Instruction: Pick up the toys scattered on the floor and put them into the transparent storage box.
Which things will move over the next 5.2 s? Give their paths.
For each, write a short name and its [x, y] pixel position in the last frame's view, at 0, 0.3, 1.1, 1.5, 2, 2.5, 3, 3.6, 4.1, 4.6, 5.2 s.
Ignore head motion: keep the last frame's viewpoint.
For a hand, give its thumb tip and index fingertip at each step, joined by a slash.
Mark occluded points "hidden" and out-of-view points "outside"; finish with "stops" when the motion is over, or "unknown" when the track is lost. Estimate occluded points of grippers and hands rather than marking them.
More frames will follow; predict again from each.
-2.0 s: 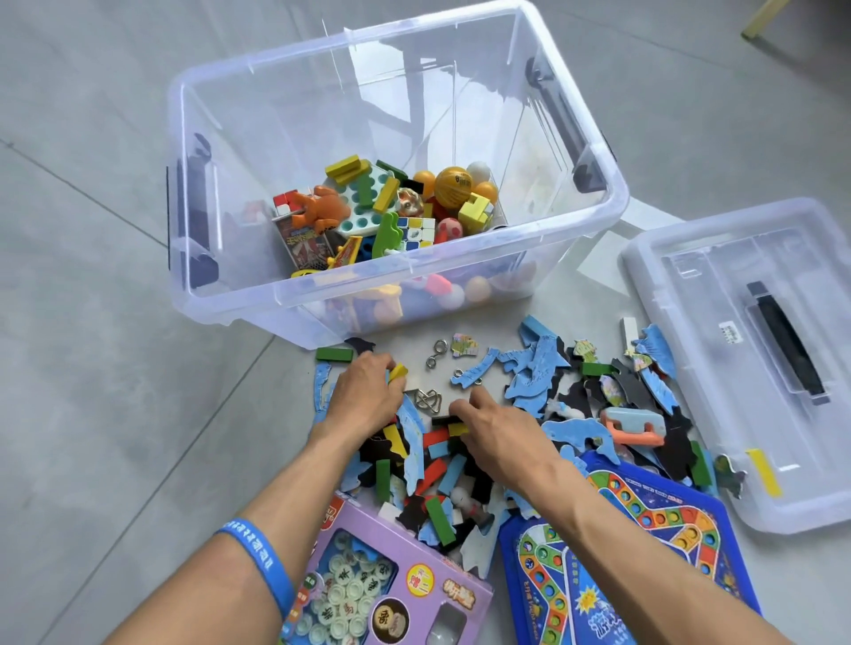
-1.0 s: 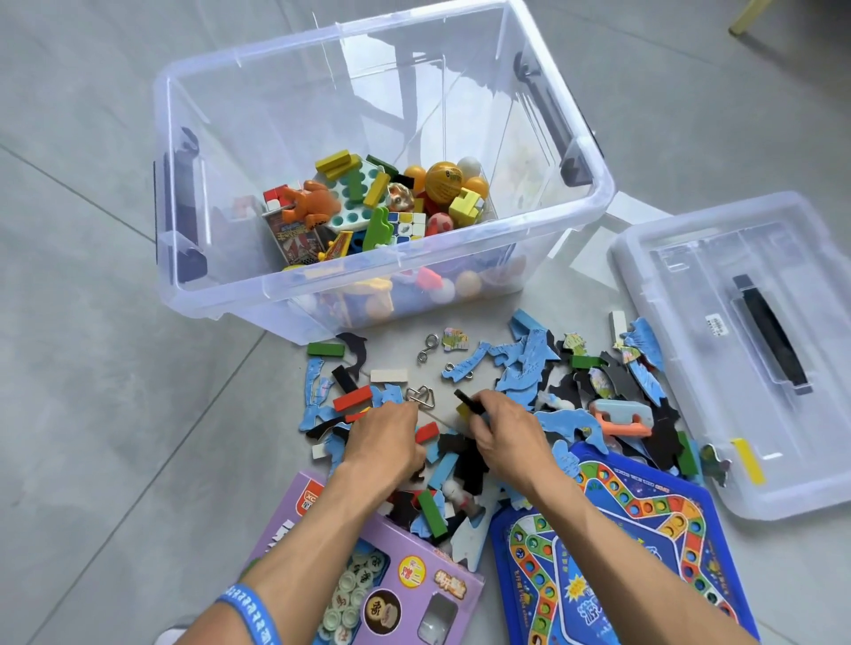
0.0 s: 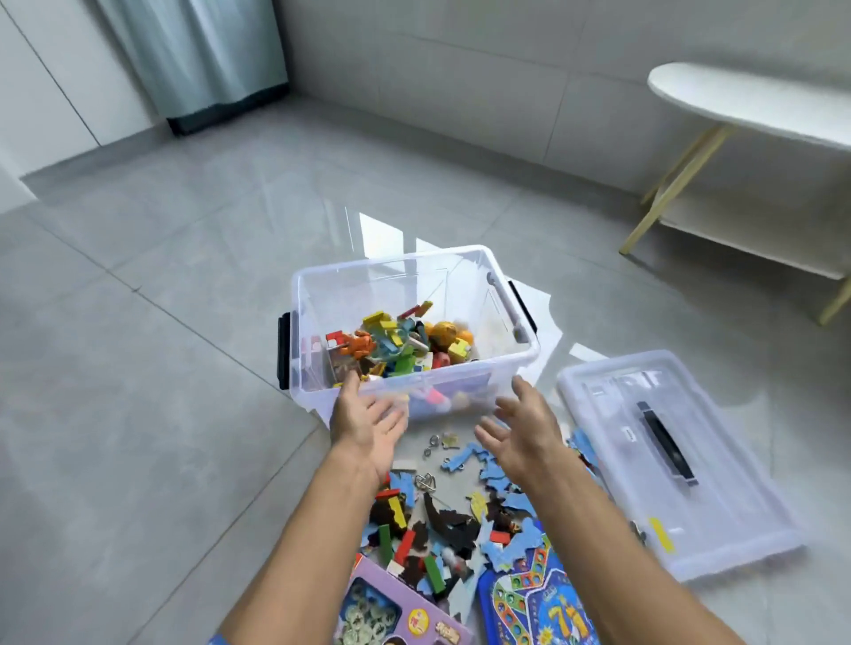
yellow block: [661, 535] [661, 535] [653, 523] [645, 530] [652, 534] [618, 520] [591, 475] [591, 475] [589, 471] [622, 488] [600, 490]
bunch of green, blue and white blocks: hidden hidden hidden hidden hidden hidden hidden [520, 446] [505, 449] [489, 453] hidden
left hand: [364, 372]/[381, 398] [487, 466]/[491, 475] [543, 516]/[545, 472] [515, 536]/[527, 480] [546, 496]/[547, 484] [566, 491]/[571, 490] [547, 483]/[553, 473] [529, 450]/[527, 443] [514, 426]/[503, 421] [498, 443]/[503, 431] [559, 434]/[568, 418]
right hand: [508, 383]/[490, 404] [562, 482]/[555, 481] [634, 527]/[651, 518] [621, 521]/[644, 522] [628, 527]/[651, 529] [627, 496]/[626, 496] [600, 524]/[599, 512] [604, 509]/[606, 499] [584, 466]/[589, 459] [613, 480]/[607, 470] [586, 474]/[592, 475]

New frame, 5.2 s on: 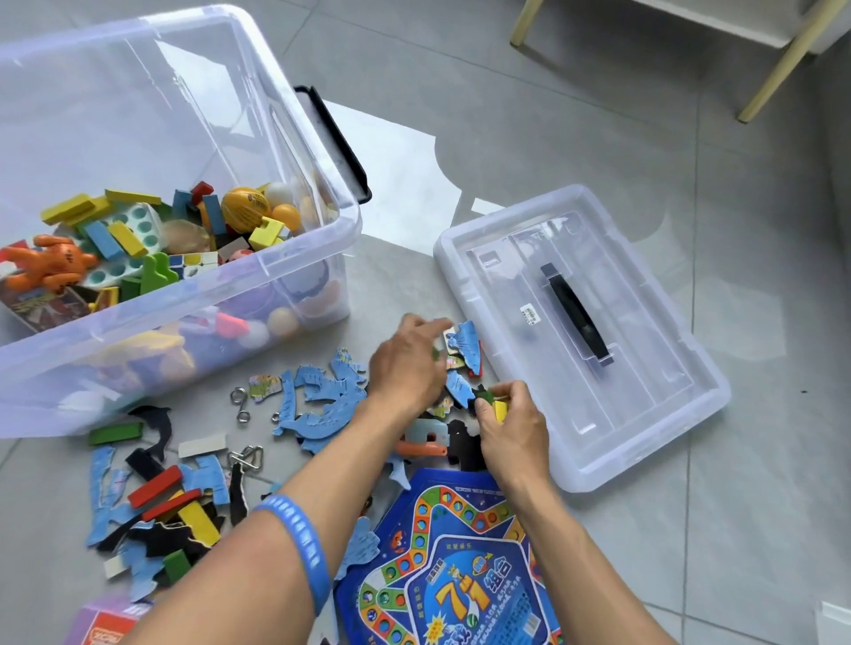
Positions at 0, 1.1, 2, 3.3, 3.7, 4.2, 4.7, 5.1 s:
yellow block: [500, 411] [468, 387] outside hidden hidden hidden hidden hidden
bunch of green, blue and white blocks: hidden [388, 374] outside hidden hidden hidden hidden hidden
left hand: [437, 347]/[449, 320] [397, 383]/[382, 385] outside outside outside [144, 591]/[132, 567] [192, 566]/[153, 545] [163, 576]/[156, 547]
right hand: [480, 394]/[488, 394] [448, 382]/[461, 392] outside [26, 232]/outside outside outside [257, 603]/[251, 582] [272, 612]/[245, 611]

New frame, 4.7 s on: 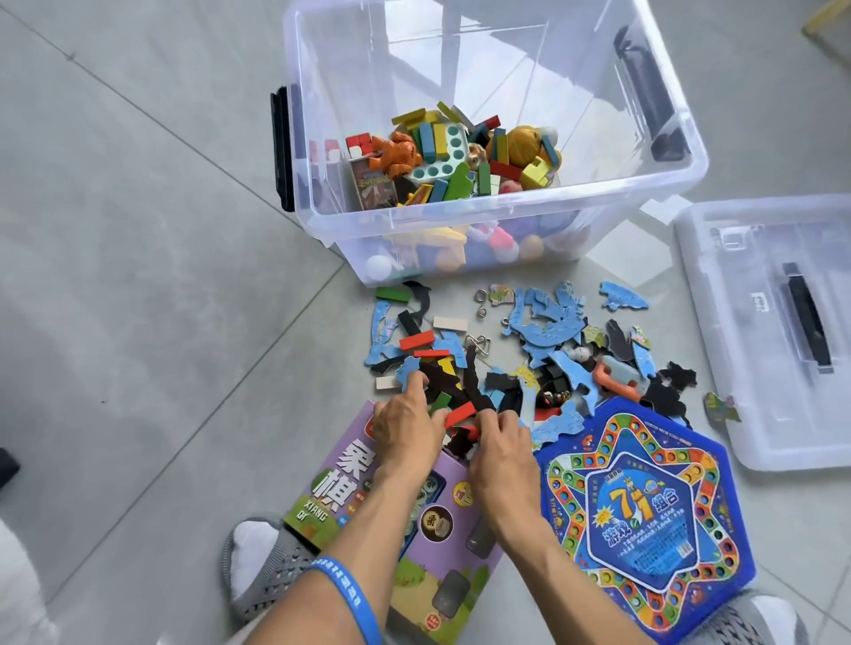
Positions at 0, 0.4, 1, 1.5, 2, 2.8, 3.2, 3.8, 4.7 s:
bunch of red, yellow and black blocks: hidden [430, 395] [433, 353] [421, 340] [415, 326] [436, 363] [426, 363] [407, 309] [430, 395]
bunch of red, green and yellow blocks: hidden hidden hidden [466, 404] [475, 384] [513, 362] [524, 393] [533, 404] [549, 423]
left hand: [445, 400]/[422, 376] [432, 398]/[429, 377] [431, 355]/[434, 352] [421, 319]/[404, 331] [413, 328]/[419, 323] [440, 364]/[425, 355] [424, 346]/[420, 345] [421, 313]/[402, 306] [446, 365]/[447, 367]
right hand: [484, 443]/[481, 428] [510, 449]/[497, 439] [472, 426]/[457, 413] [476, 412]/[470, 393] [456, 354]/[476, 371] [505, 368]/[502, 359] [505, 393]/[496, 392] [489, 381]/[509, 386] [530, 388]/[525, 389]

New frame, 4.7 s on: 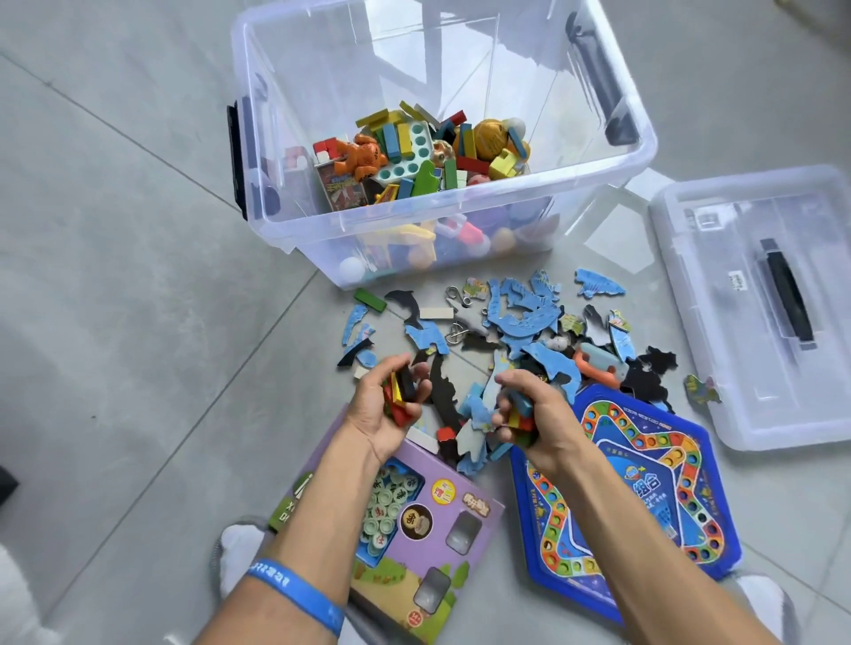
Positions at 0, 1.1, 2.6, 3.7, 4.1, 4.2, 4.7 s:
orange and light blue toy: [598, 364] [598, 364] [598, 364] [612, 365] [617, 365] [632, 368] [683, 405]
left hand: [415, 363]/[416, 365] [413, 381]/[419, 375] [442, 360]/[445, 349] [467, 353]/[452, 323] [426, 367]/[431, 353] [458, 365]/[464, 354] [523, 382]/[534, 355]
right hand: [500, 381]/[496, 382] [487, 395]/[472, 391] [540, 387]/[527, 385] [592, 366]/[594, 338] [606, 366]/[613, 365] [608, 364]/[619, 372] [682, 401]/[679, 393]

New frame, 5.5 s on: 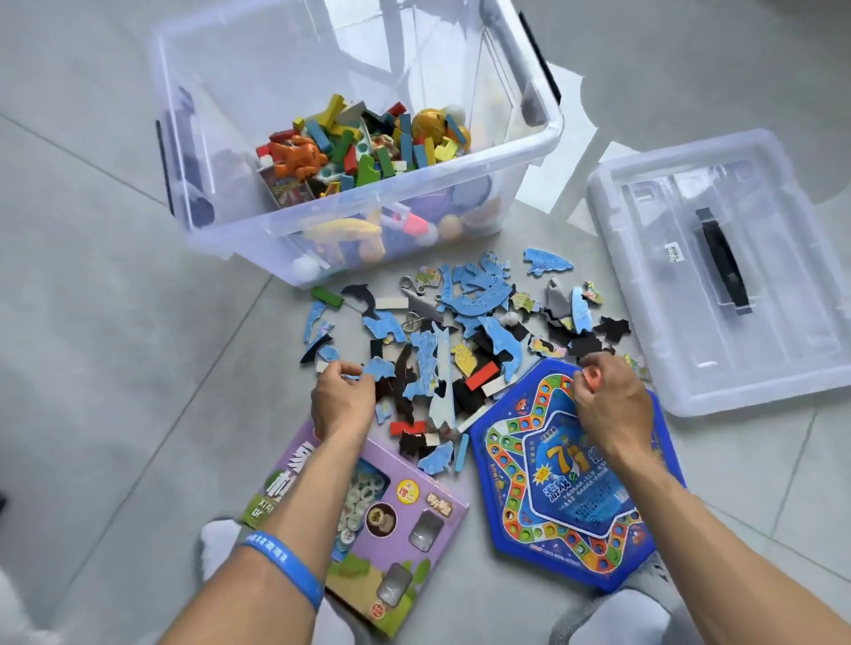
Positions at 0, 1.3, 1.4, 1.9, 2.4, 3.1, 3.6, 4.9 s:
orange and light blue toy: [590, 378] [476, 371] [475, 372] [498, 364] [421, 103] [422, 145] stops
bunch of animal puzzle pieces: hidden [445, 365] [444, 358] [453, 340] [364, 122] stops
left hand: [362, 380]/[358, 376] [439, 367]/[434, 369] [441, 366]/[434, 368] [434, 360]/[426, 359] [177, 14]/[275, 125] [326, 516]/[329, 511] [384, 560]/[382, 520] [461, 411]/[472, 389]
right hand: [575, 374]/[575, 368] [437, 374]/[452, 361] [438, 378]/[448, 372] [434, 373]/[446, 366] outside/[421, 106] [487, 495]/[475, 500] [479, 512]/[465, 495] [531, 378]/[532, 371]

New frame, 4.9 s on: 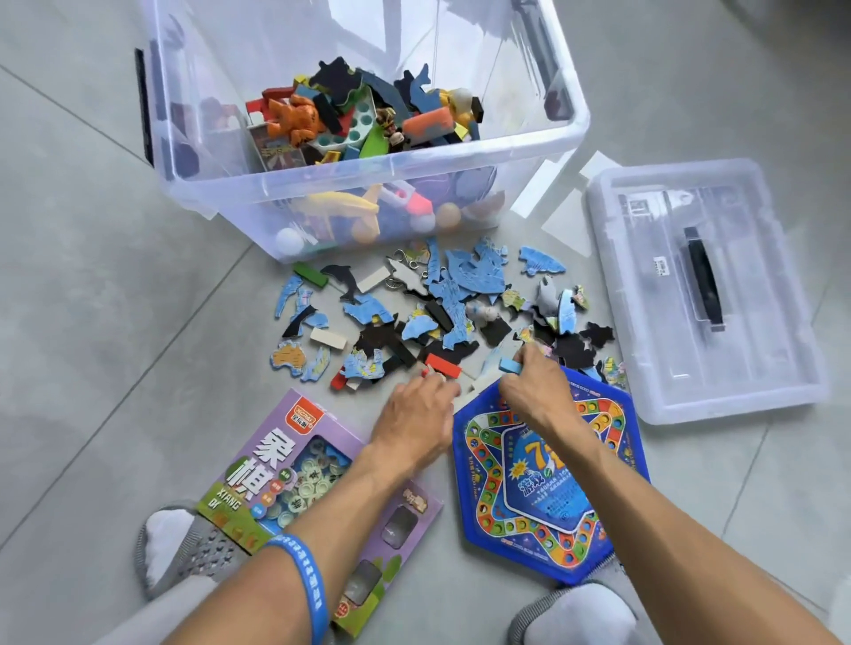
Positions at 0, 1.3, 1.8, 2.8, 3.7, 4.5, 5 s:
white block: [328, 339] [328, 339] [328, 339] [328, 339] [329, 339] [299, 314] hidden
bunch of red, white and black blocks: [509, 366] [482, 368] [428, 352] [431, 305] [363, 281] [353, 353] [366, 356]
left hand: [444, 406]/[456, 384] [397, 357]/[385, 345] [395, 357]/[385, 368] [400, 357]/[390, 351] [318, 345]/[317, 334] [312, 279]/[308, 291] [323, 287]/[313, 294]
right hand: [516, 377]/[518, 370] [474, 334]/[459, 367] [426, 359]/[434, 345] [442, 312]/[444, 300] [390, 290]/[371, 280] [332, 358]/[335, 357] [357, 361]/[368, 367]

